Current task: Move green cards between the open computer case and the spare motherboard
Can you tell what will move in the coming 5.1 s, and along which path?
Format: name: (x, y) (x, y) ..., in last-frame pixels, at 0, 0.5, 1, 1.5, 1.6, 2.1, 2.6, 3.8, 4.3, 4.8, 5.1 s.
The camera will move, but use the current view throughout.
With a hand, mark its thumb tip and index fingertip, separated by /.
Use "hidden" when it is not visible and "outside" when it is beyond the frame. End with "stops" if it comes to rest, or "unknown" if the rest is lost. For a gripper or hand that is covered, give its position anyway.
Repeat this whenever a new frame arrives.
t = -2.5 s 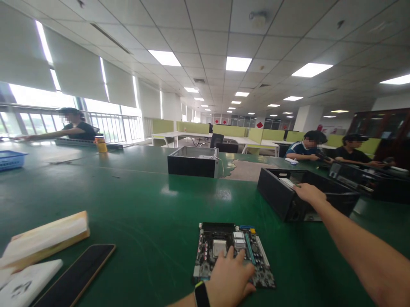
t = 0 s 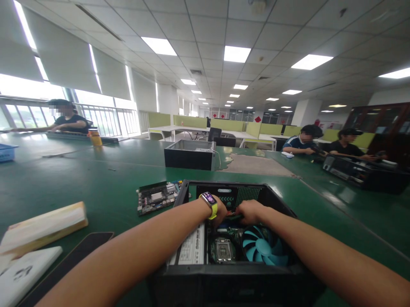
open black computer case with teal fan: (240, 247) (240, 247) (246, 237) (253, 225) (264, 218) (307, 191) (312, 190) (312, 190) (312, 190) (310, 189) (308, 194)
spare motherboard: (159, 197) (159, 197) (159, 197) (159, 197) (169, 192) (164, 196) (218, 228) (227, 247) (232, 247) (184, 203) (164, 190)
green RAM stick: (233, 217) (225, 210) (202, 227) (171, 250) (190, 233) (267, 191) (249, 203) (221, 219) (275, 174) (286, 177) (286, 183)
left hand: (214, 232)/(215, 226) (221, 200)/(225, 200) (201, 177)/(203, 179) (173, 170)/(173, 170) (172, 177)/(172, 176) (177, 206)/(174, 197) (228, 270)/(229, 239) (210, 229)/(208, 222) (245, 284)/(250, 264) (194, 212)/(195, 209) (181, 192)/(181, 186)
right hand: (242, 223)/(238, 219) (225, 204)/(229, 210) unknown

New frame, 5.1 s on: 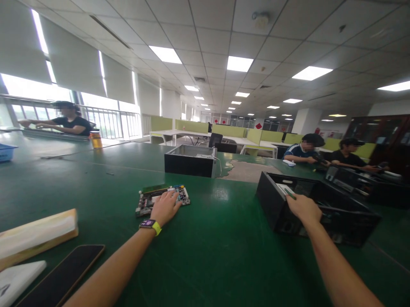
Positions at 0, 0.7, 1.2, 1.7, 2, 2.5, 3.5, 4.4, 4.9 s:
open black computer case with teal fan: (315, 209) (264, 277) (257, 267) stops
green RAM stick: (291, 195) (181, 296) (245, 231) hidden hidden hidden hidden hidden hidden
left hand: (180, 201)/(180, 194) (242, 190)/(240, 188) (229, 234)/(233, 239) (222, 246)/(226, 244) (221, 249)/(226, 245) (222, 250)/(227, 245) (223, 256)/(227, 244) (222, 255)/(227, 244) (229, 255)/(227, 241)
right hand: (288, 195)/(290, 197) (189, 295)/(196, 264) (261, 244)/(258, 232) (259, 236)/(256, 232) (258, 237)/(254, 233) (258, 240)/(254, 236) (256, 239)/(254, 231) (259, 239)/(255, 232) (258, 239)/(252, 229)

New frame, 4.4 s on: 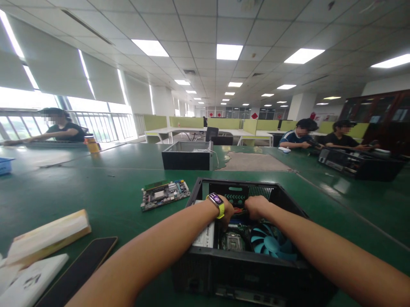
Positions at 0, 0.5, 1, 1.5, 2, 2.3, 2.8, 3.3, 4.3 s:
left hand: (221, 234)/(225, 225) (227, 233)/(226, 223) (227, 232)/(226, 221) (229, 233)/(226, 222) (229, 230)/(227, 219) (230, 230)/(227, 220) stops

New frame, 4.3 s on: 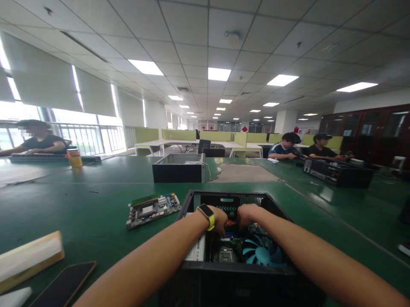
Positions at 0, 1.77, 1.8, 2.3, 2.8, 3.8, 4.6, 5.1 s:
open black computer case with teal fan: (238, 251) (238, 251) (238, 251) (242, 254) (266, 238) (301, 205) stops
spare motherboard: (153, 211) (153, 211) (153, 211) (153, 211) (153, 211) hidden (221, 283) (223, 300)
green RAM stick: hidden (217, 205) (212, 213) outside outside (289, 259) (257, 262) (248, 262)
left hand: (224, 241)/(220, 230) (160, 224)/(154, 211) (160, 227)/(154, 214) (160, 258)/(160, 243) (161, 271)/(159, 251) unknown
right hand: (242, 234)/(242, 222) (217, 210)/(217, 210) (212, 220)/(211, 219) outside (198, 283)/(196, 270) (287, 238)/(274, 241) (250, 259)/(249, 268) (245, 261)/(243, 265)

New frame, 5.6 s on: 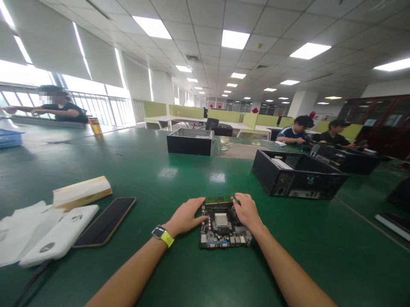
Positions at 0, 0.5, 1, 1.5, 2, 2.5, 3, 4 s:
spare motherboard: (225, 225) (225, 225) (225, 225) (225, 225) (225, 225) (235, 225) (232, 219) (169, 179)
green RAM stick: (221, 205) (219, 201) (219, 201) (219, 202) (220, 201) (261, 182) (292, 160) (282, 167)
left hand: (206, 218)/(206, 200) (206, 218)/(207, 199) (206, 218)/(208, 200) (207, 218)/(208, 199) (208, 218)/(209, 200) (231, 253)/(237, 233) (227, 242)/(238, 232) (188, 183)/(189, 178)
right hand: (235, 201)/(232, 200) (233, 201)/(232, 196) (232, 202)/(230, 196) (233, 201)/(231, 195) (234, 201)/(233, 195) (258, 181)/(254, 182) (290, 162)/(289, 162) (282, 168)/(282, 172)

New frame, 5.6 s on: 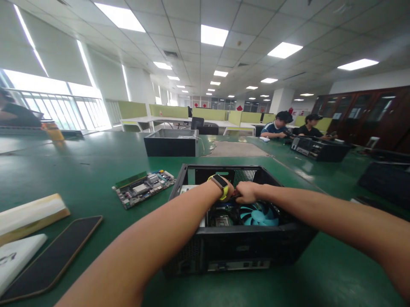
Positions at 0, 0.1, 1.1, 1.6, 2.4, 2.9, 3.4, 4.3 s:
green RAM stick: hidden hidden (231, 194) (232, 193) (233, 194) (231, 194) (232, 194) (230, 173)
left hand: (223, 199)/(224, 200) (219, 201)/(221, 203) (219, 212)/(217, 206) (215, 208)/(215, 202) (217, 211)/(215, 205) (214, 212)/(215, 206) (215, 211)/(214, 205) (218, 191)/(222, 196)
right hand: (237, 201)/(241, 200) (237, 201)/(240, 199) (238, 198)/(237, 198) (237, 197)/(237, 195) (237, 199)/(237, 196) (238, 200)/(236, 196) (239, 198)/(237, 196) (227, 173)/(231, 177)

